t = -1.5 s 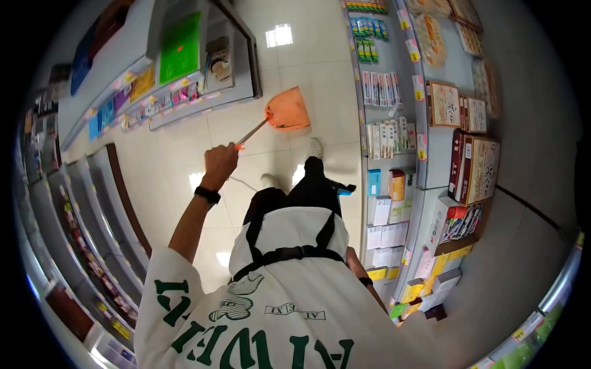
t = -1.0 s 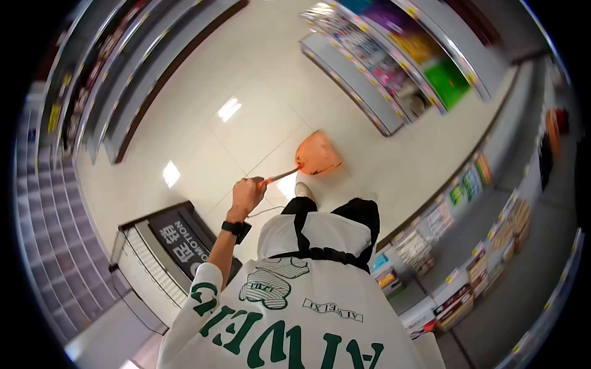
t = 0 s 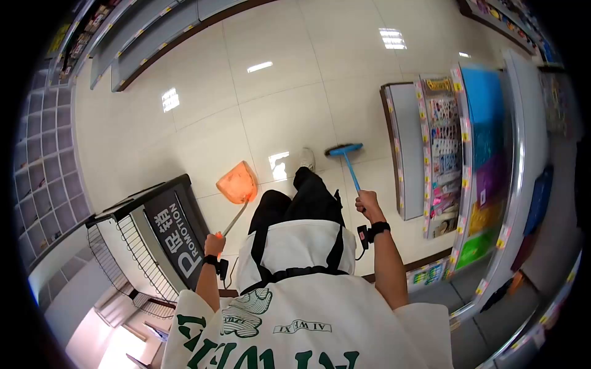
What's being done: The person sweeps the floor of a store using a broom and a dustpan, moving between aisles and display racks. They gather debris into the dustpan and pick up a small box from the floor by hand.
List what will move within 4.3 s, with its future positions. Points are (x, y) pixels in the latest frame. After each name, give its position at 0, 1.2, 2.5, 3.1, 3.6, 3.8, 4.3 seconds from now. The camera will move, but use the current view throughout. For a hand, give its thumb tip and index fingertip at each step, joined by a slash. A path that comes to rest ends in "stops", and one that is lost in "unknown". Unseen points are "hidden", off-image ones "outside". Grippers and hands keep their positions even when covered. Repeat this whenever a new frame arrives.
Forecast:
orange long-handled dustpan: (237, 184) (283, 25) outside outside outside outside outside
blue broom with black bristles: (348, 163) (330, 56) (371, 21) (420, 11) (441, 8) (439, 1) outside
left hand: (220, 233)/(215, 238) (228, 32)/(226, 33) outside outside outside outside outside
right hand: (360, 192)/(360, 196) (319, 82)/(323, 86) (378, 41)/(377, 45) (423, 30)/(420, 33) (445, 23)/(444, 23) (447, 15)/(445, 16) outside/(452, 1)

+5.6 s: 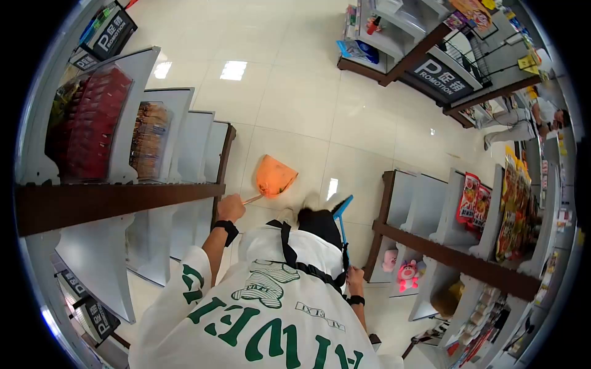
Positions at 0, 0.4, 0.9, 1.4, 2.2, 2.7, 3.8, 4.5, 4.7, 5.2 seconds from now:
orange long-handled dustpan: (274, 177) (286, 129) (288, 70) (267, 50) (247, 35) (228, 11) outside outside outside outside
blue broom with black bristles: (342, 217) (339, 170) (340, 105) (336, 50) (285, 23) (278, 5) outside outside outside outside
left hand: (239, 202)/(237, 201) (243, 162)/(236, 168) (249, 101)/(244, 107) (244, 68)/(239, 77) (232, 45)/(227, 53) (216, 17)/(213, 23) outside outside stops
right hand: (349, 264)/(346, 265) (348, 202)/(345, 207) (353, 129)/(352, 133) (348, 64)/(349, 68) (300, 27)/(306, 30) (295, 9)/(296, 11) outside/(332, 1) outside outside outside

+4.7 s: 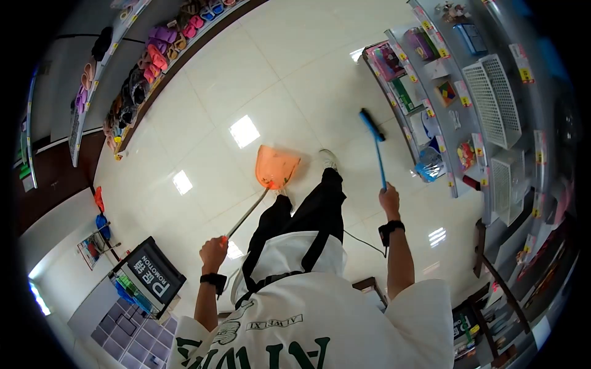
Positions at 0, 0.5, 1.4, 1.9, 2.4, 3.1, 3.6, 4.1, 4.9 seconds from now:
orange long-handled dustpan: (276, 168) (247, 175) (221, 174) (218, 173) (219, 181) (206, 201) (209, 207) (222, 188) (245, 49)
blue broom with black bristles: (378, 145) (322, 159) (335, 164) (236, 179) (302, 149) (204, 208) (218, 198) (312, 126) (320, 61)
left hand: (225, 236)/(222, 240) (199, 199)/(192, 202) (180, 196)/(175, 199) (177, 199)/(173, 201) (179, 220)/(177, 224) (189, 235)/(189, 235) (191, 230)/(190, 228) (184, 226)/(180, 229) (196, 107)/(191, 118)
right hand: (382, 186)/(386, 180) (311, 199)/(318, 194) (323, 198)/(331, 195) (255, 215)/(260, 206) (308, 193)/(312, 188) (239, 228)/(241, 227) (258, 240)/(264, 245) (310, 189)/(309, 195) (339, 94)/(338, 102)

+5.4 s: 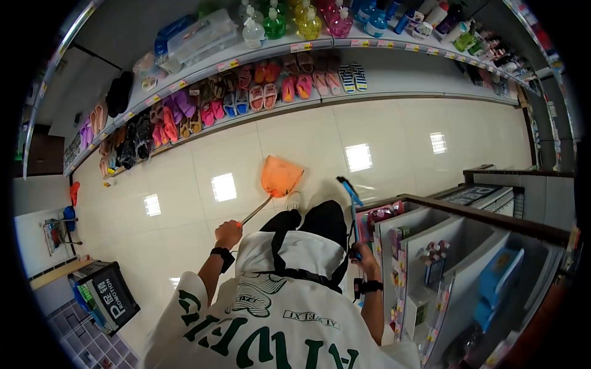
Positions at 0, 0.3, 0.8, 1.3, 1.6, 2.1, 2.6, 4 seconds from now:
orange long-handled dustpan: (280, 177) (292, 160) (294, 145) (263, 185) (250, 226) (230, 279) (234, 296) (147, 277)
blue broom with black bristles: (353, 203) (372, 160) (374, 127) (347, 138) (321, 156) (283, 199) (254, 204) (121, 209)
left hand: (240, 223)/(234, 226) (261, 207)/(255, 211) (267, 207)/(264, 213) (266, 253)/(264, 258) (259, 288)/(259, 291) (261, 320)/(265, 322) (258, 329)/(266, 331) (157, 311)/(163, 316)
right hand: (356, 241)/(352, 245) (367, 194)/(364, 196) (379, 162)/(379, 162) (344, 169)/(346, 172) (330, 184)/(333, 186) (300, 222)/(302, 222) (257, 209)/(257, 208) (125, 201)/(127, 197)

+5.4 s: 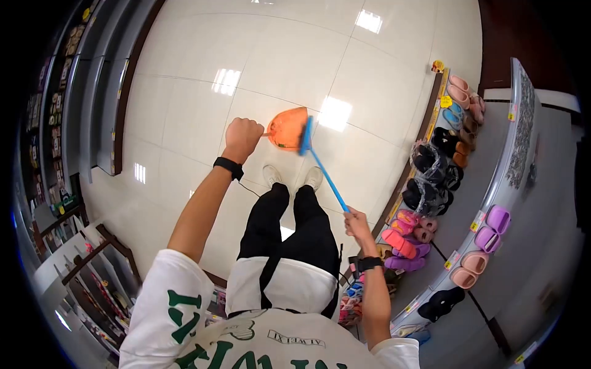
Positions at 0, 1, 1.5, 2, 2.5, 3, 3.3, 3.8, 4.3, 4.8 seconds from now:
orange long-handled dustpan: (286, 129) (271, 137) (239, 161) (209, 153) (217, 126) (267, 66) (306, 33) outside outside outside
blue broom with black bristles: (317, 161) (350, 201) (330, 194) (313, 173) (329, 150) (368, 70) (391, 49) (455, 16) (496, 49) (487, 62)
left hand: (250, 130)/(250, 132) (218, 176)/(214, 177) (206, 233)/(204, 237) (199, 230)/(198, 233) (191, 208)/(192, 212) (192, 132)/(187, 137) (218, 70)/(209, 77) outside outside outside
right hand: (342, 212)/(339, 207) (343, 265)/(342, 267) (338, 251)/(339, 258) (332, 228)/(336, 238) (332, 203)/(335, 210) (367, 131)/(365, 143) (382, 113)/(380, 122) (455, 57)/(459, 62) (487, 55)/(487, 60) (477, 64)/(478, 67)

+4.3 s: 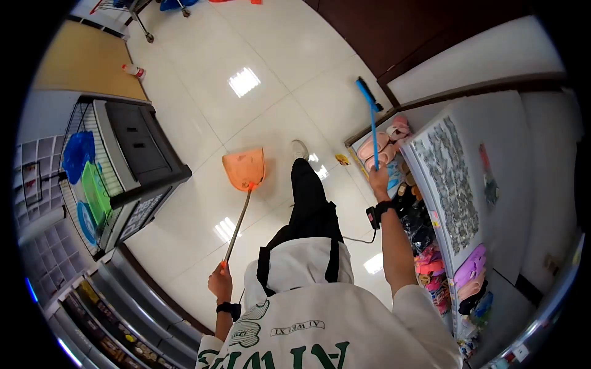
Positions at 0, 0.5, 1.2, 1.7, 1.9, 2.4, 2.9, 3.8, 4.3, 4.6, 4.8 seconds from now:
orange long-handled dustpan: (245, 170) (245, 134) (245, 120) (242, 109) (236, 106) (215, 105) (209, 109) (201, 125) (190, 132) (186, 135) (185, 149)
blue broom with black bristles: (373, 117) (370, 93) (365, 81) (302, 90) (291, 82) (297, 68) (223, 131) (300, 92) (240, 119) (236, 92) (247, 81)
left hand: (225, 261)/(221, 262) (220, 216)/(215, 220) (209, 190)/(204, 194) (198, 158)/(194, 162) (197, 147)/(192, 152) (176, 148)/(172, 149) (169, 144)/(166, 146) (175, 164)/(171, 164) (170, 149)/(166, 151) (169, 175)/(165, 177) (170, 205)/(167, 205)
right hand: (374, 163)/(378, 160) (367, 128)/(370, 122) (369, 107)/(370, 107) (321, 126)/(323, 121) (320, 115)/(322, 113) (313, 93)/(316, 91) (260, 143)/(260, 141) (319, 130)/(324, 119) (285, 121)/(285, 117) (273, 107)/(276, 103) (273, 97)/(279, 93)

